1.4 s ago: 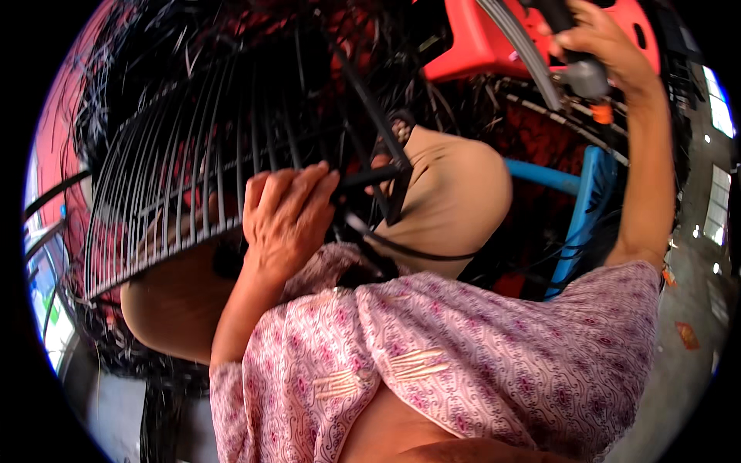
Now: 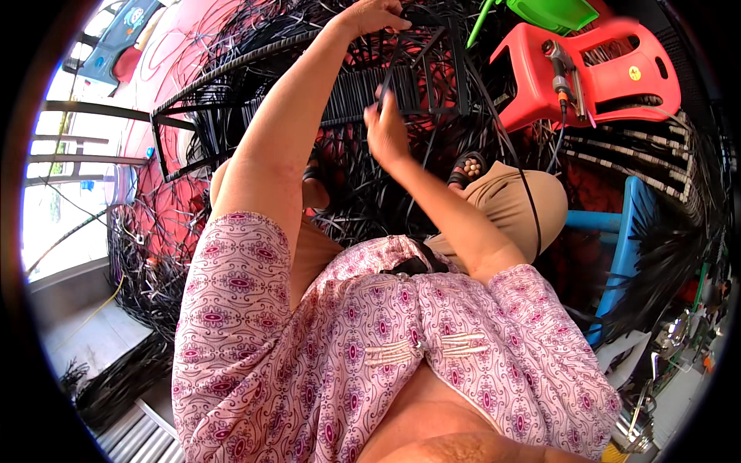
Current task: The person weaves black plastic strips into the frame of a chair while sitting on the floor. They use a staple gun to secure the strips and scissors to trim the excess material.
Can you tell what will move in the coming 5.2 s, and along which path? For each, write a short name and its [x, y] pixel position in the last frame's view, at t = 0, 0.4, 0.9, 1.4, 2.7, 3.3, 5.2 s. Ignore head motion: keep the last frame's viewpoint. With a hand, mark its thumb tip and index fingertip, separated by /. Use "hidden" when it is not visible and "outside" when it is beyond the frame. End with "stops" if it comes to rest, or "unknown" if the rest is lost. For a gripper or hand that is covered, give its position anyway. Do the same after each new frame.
black metal chair frame with woven strips: [318, 93] [340, 89] [302, 99] [325, 125] [354, 87] [293, 86] [351, 70]
black plastic strip: [386, 87] [430, 159] [480, 271] hidden hidden hidden hidden
left hand: [405, 27]/[395, 17] [412, 10]/[407, 5] [418, 58]/[408, 44] [425, 144]/[419, 104] [377, 83]/[377, 57] [174, 28]/[177, 17] [425, 24]/[433, 13]
right hand: [373, 117]/[384, 102] [397, 249]/[401, 247] [461, 108]/[483, 84] [498, 3]/[487, 8] [404, 39]/[407, 40] [385, 45]/[384, 45] [403, 83]/[404, 92]

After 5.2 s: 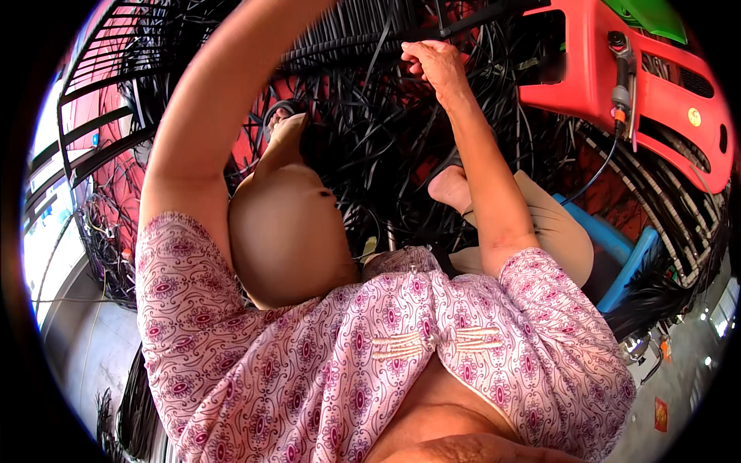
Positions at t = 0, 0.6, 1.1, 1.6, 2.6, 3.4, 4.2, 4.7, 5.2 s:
black metal chair frame with woven strips: [324, 35] [279, 50] [274, 59] [274, 59] [288, 47] [296, 34] [296, 33] [290, 35] [286, 38]
black plastic strip: [411, 46] [414, 37] [402, 25] [410, 20] [411, 1] hidden hidden [420, 8] [415, 1]
left hand: outside [395, 36]/[399, 33] [397, 33]/[396, 31] [394, 26]/[384, 27] [403, 42]/[387, 28] stops
right hand: [408, 42]/[407, 53] [438, 32]/[429, 35] [420, 13]/[411, 18] [435, 1]/[418, 9] outside outside outside outside/[430, 8] outside

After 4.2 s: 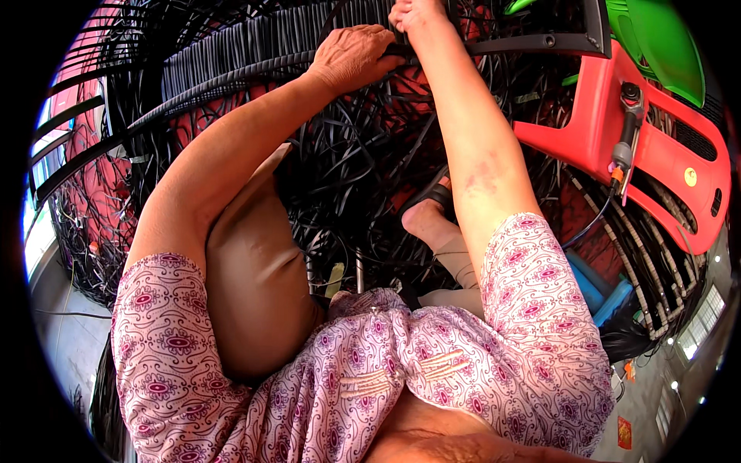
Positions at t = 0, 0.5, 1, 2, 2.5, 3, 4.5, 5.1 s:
black metal chair frame with woven strips: [278, 41] [271, 43] [267, 46] [286, 23] outside [262, 9] [239, 48] [240, 61]
left hand: [400, 60]/[384, 42] [393, 58]/[378, 42] [398, 60]/[378, 44] [396, 63]/[379, 49] [394, 63]/[403, 48] [398, 68]/[411, 51] [382, 101]/[386, 84] [388, 109]/[391, 92]
right hand: outside [465, 27]/[443, 35] [458, 13]/[436, 21] outside [401, 11]/[394, 15] [404, 35]/[404, 38] [433, 208]/[442, 182] [436, 189]/[441, 143]

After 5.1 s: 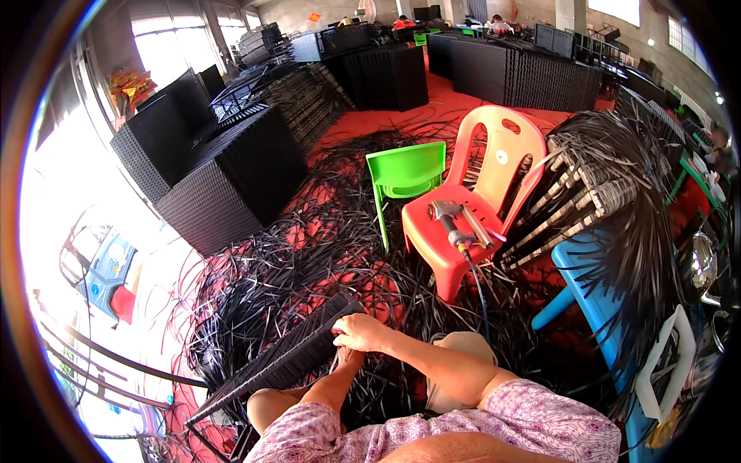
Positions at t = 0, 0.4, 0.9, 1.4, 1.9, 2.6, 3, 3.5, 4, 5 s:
black metal chair frame with woven strips: [284, 353] [274, 347] [274, 334] [289, 334] [289, 335] [283, 334] [279, 334] [280, 333] [273, 333] [284, 339]
right hand: [337, 343]/[336, 332] [311, 339]/[301, 309] [326, 351]/[324, 341] [369, 351]/[374, 351] [365, 345]/[366, 338] [368, 344]/[374, 344] [363, 340]/[364, 346] [360, 338]/[360, 344] [357, 342]/[358, 348] [365, 339]/[361, 328]

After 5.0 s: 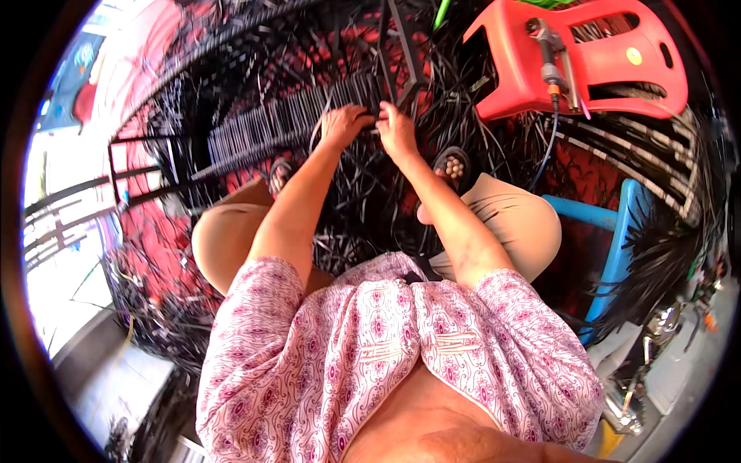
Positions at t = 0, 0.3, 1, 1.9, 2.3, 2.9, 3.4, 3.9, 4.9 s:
black metal chair frame with woven strips: [266, 98] [290, 109] [280, 133] [267, 146] [267, 144] [276, 139] [272, 120] [269, 123] [257, 118]
black plastic strip: [373, 118] [369, 112] [377, 113] [378, 98] [370, 101] [334, 113] [373, 125] stops
left hand: [370, 118]/[363, 113] [370, 115]/[366, 107] [370, 120]/[369, 106] [347, 123]/[332, 106] [363, 120]/[355, 104] [367, 111]/[367, 104] [375, 112]/[376, 99] [377, 114]/[375, 101] [375, 104]/[376, 107]
right hand: [379, 121]/[380, 104] [371, 111]/[376, 96] [380, 103]/[383, 112] [380, 90]/[387, 93] [381, 100]/[388, 103] [364, 81]/[366, 78] [379, 126]/[381, 128] [376, 110]/[372, 120] [383, 114]/[387, 104]

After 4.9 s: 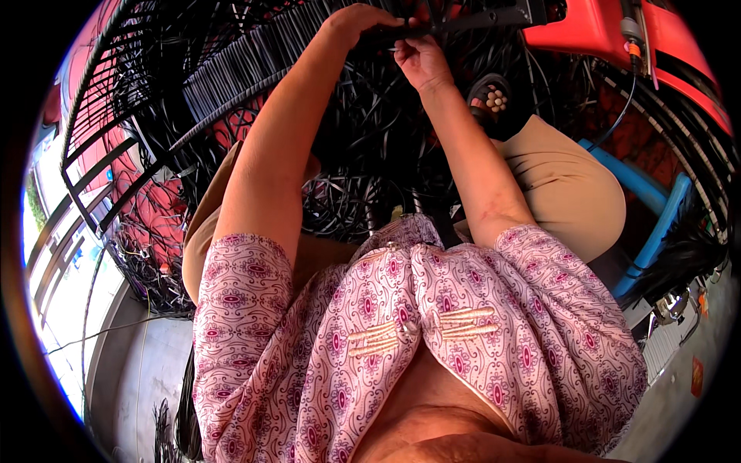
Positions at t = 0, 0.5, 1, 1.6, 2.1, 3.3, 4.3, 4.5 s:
black metal chair frame with woven strips: [237, 58] [238, 60] [247, 50] [240, 61] [232, 35] [223, 29] outside [245, 5]
black plastic strip: [396, 46] [396, 48] [414, 43] [408, 44] [405, 38] [342, 7] hidden hidden
left hand: [396, 23]/[397, 26] [403, 25]/[402, 31] [397, 24]/[396, 24] [401, 35]/[405, 19] [408, 38]/[404, 30] [406, 13]/outside outside outside
right hand: [408, 35]/[412, 22] [399, 37]/[401, 27] [404, 37]/[407, 35] [416, 38]/[411, 45] [413, 24]/[416, 37] outside unknown

